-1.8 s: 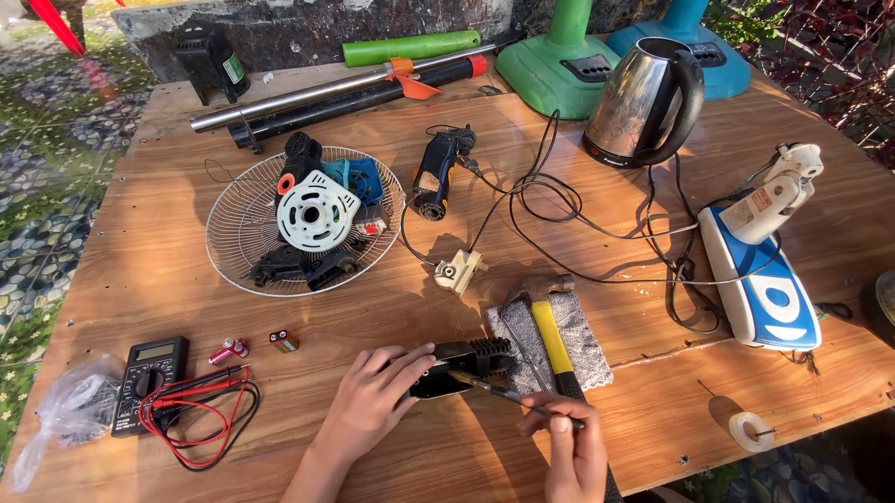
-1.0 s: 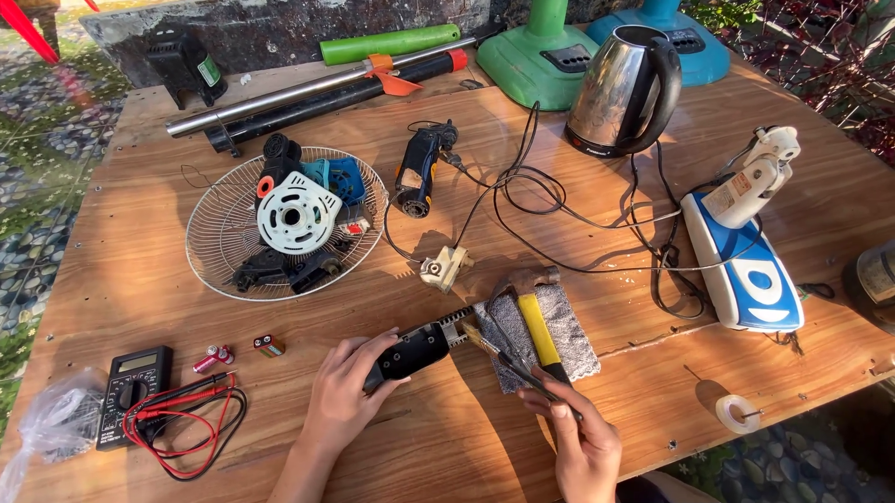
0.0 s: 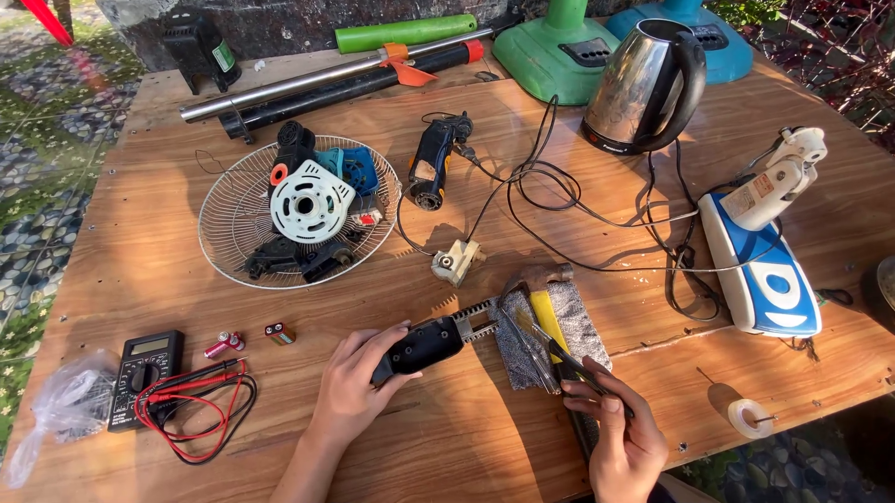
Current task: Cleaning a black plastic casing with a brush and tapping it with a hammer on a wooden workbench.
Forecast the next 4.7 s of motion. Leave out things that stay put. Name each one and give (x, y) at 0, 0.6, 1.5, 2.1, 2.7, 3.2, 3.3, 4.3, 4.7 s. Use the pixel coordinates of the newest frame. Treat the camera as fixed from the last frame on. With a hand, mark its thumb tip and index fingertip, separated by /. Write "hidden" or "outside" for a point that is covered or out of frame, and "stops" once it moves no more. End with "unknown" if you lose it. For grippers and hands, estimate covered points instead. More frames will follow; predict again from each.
black plastic casing with perforated tip: (431, 342) (441, 356) (441, 359) (448, 365) (446, 362) (446, 362) (447, 362) (450, 367) (452, 367)
paintbrush with black and yellow handle: (571, 363) (550, 375) (537, 380) (554, 392) (562, 386) (556, 385) (558, 384) (538, 389) (561, 388)
left hand: (418, 373)/(405, 330) (424, 383)/(419, 341) (424, 385)/(420, 346) (429, 391)/(427, 347) (423, 385)/(422, 344) (426, 386)/(422, 344) (426, 387)/(422, 345) (425, 391)/(427, 351) (425, 390)/(428, 353)
right hand: (610, 399)/(597, 383) (583, 416)/(568, 405) (562, 410)/(548, 402) (584, 421)/(577, 413) (612, 432)/(604, 424) (585, 406)/(579, 393) (584, 409)/(577, 398) (555, 413)/(544, 406) (594, 419)/(585, 410)

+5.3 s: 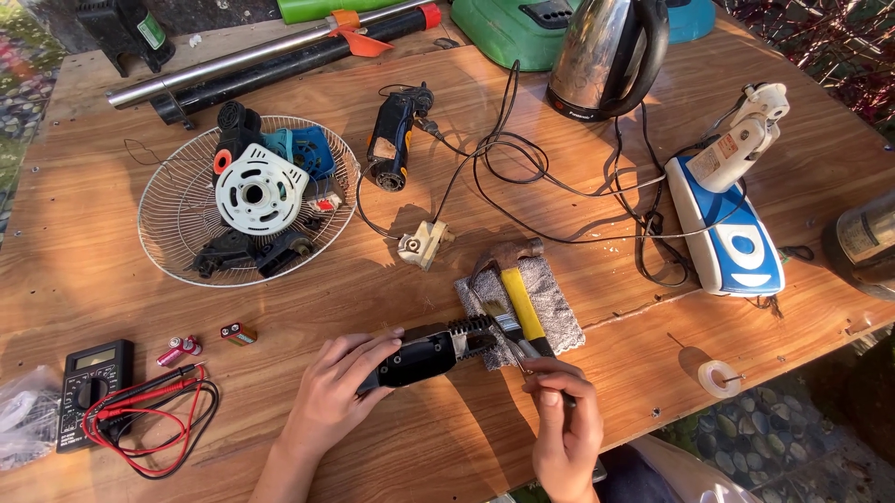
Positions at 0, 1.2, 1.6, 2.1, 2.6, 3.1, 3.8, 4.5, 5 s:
black plastic casing with perforated tip: (424, 358) (405, 339) (395, 330) (394, 337) (398, 338) (402, 338) (378, 316) (370, 308) (366, 305)
paintbrush with black and yellow handle: (529, 351) (534, 353) (512, 362) (484, 358) (467, 355) (473, 350) (453, 351) (493, 330) (514, 347)
left hand: (398, 379)/(396, 343) (390, 366)/(377, 328) (391, 368)/(364, 323) (393, 373)/(368, 324) (397, 372)/(372, 324) (398, 373)/(377, 323) (373, 350)/(345, 311) (366, 340)/(335, 306) (361, 341)/(331, 306)
right hand: (554, 392)/(542, 386) (588, 383)/(576, 373) (558, 387)/(545, 369) (537, 397)/(522, 378) (499, 403)/(490, 365) (495, 395)/(492, 367) (502, 392)/(483, 386) (522, 391)/(504, 402) (489, 403)/(490, 403)

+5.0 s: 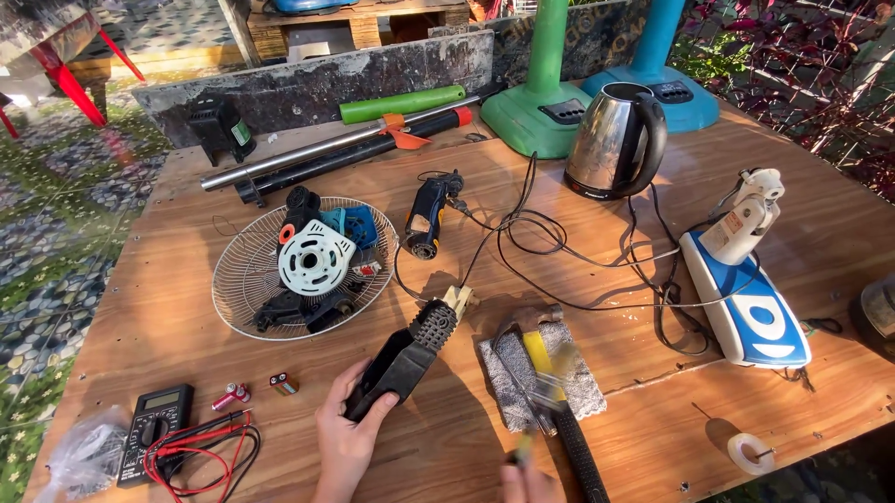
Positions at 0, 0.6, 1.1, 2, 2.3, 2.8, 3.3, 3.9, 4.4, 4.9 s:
black plastic casing with perforated tip: (400, 362) (398, 359) (397, 364) (395, 356) (391, 359) (391, 359) (408, 367) (420, 383) (416, 379) (426, 378)
paintbrush with black and yellow handle: (538, 411) (492, 415) (454, 418) (584, 424) (535, 408) (472, 404) (463, 422) (459, 433) (498, 404) (460, 436)
left hand: (394, 395)/(370, 362) (390, 392)/(365, 360) (391, 395)/(364, 362) (387, 394)/(361, 362) (386, 392)/(360, 361) (386, 392)/(360, 361) (400, 398)/(377, 364) (389, 393)/(376, 367) (403, 404)/(392, 374) (395, 413)/(391, 383)

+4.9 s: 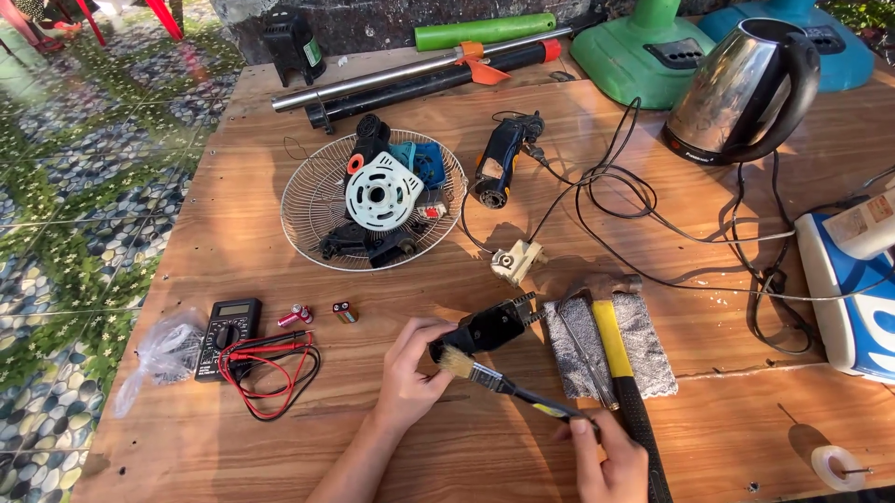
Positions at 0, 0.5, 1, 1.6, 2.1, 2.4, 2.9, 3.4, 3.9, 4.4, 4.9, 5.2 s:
black plastic casing with perforated tip: (488, 328) (434, 337) (446, 338) (456, 340) (458, 342) (456, 340) (461, 341) (475, 352) stops
paintbrush with black and yellow handle: (515, 391) (571, 382) (567, 423) (561, 424) (571, 416) (562, 423) (591, 406) (556, 398) (563, 390) (565, 388) (576, 389) (574, 387)
left hand: (453, 358)/(452, 327) (452, 359)/(441, 343) (464, 365)/(451, 345) (478, 374)/(457, 344) (482, 374)/(468, 346) (469, 370)/(467, 348) (484, 379)/(464, 339) (502, 400)/(474, 333) (501, 402)/(474, 329) stops
right hand: (581, 422)/(567, 435) (642, 437)/(616, 425) (651, 437)/(634, 429) (634, 471)/(625, 451) (642, 447)/(637, 441) (636, 440)/(627, 434) (661, 438)/(655, 428) (597, 431)/(597, 418) (610, 424)/(611, 405) (604, 424)/(603, 406) stops

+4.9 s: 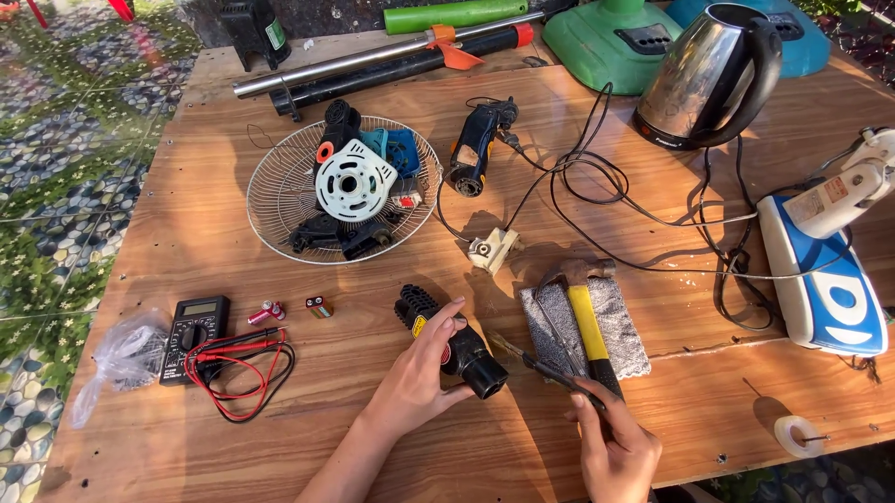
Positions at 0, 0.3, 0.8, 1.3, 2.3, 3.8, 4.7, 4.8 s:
black plastic casing with perforated tip: (454, 341) (456, 342) (441, 347) (407, 345) (466, 301) (465, 292) (457, 290) (457, 289)
paintbrush with black and yellow handle: (555, 374) (553, 372) (556, 370) (568, 426) (473, 405) (562, 335) (557, 329) (566, 336)
left hand: (483, 389)/(458, 319) (481, 387)/(460, 317) (468, 378)/(476, 341) (396, 349)/(369, 321) (409, 321)/(413, 337) (414, 324)/(429, 317) (406, 321)/(421, 316) (404, 320)/(420, 316)
right hand: (580, 402)/(579, 386) (584, 403)/(583, 387) (604, 414)/(602, 395) (624, 465)/(617, 452) (532, 420)/(527, 400) (601, 372)/(601, 362) (596, 374)/(598, 363) (607, 373)/(607, 362)

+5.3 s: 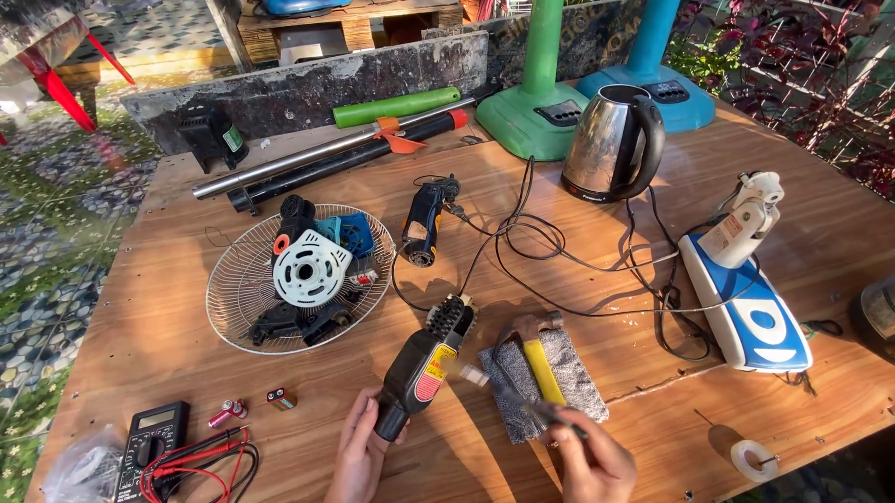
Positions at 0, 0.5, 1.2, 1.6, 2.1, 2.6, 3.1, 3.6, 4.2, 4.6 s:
black plastic casing with perforated tip: (422, 366) (426, 372) (442, 374) (443, 383) (434, 378) (427, 377) (429, 374) (428, 376) (436, 379) (438, 383)
paintbrush with black and yellow handle: (509, 393) (517, 399) (488, 406) (516, 378) (493, 384) (497, 393) (508, 378) (471, 390) (502, 370) (487, 379)
left hand: (372, 401)/(389, 394) (376, 404)/(394, 396) (402, 415)/(408, 395) (405, 419)/(410, 398) (392, 411)/(401, 393) (382, 407)/(392, 391) (383, 406)/(396, 391) stops
right hand: (554, 428)/(557, 414) (576, 427)/(579, 412) (543, 428)/(545, 415) (556, 413)/(558, 400) (538, 422)/(539, 410) (544, 418)/(543, 405) (548, 415)/(549, 405) (519, 426)/(522, 414) (530, 421)/(533, 412) (512, 433)/(519, 423)

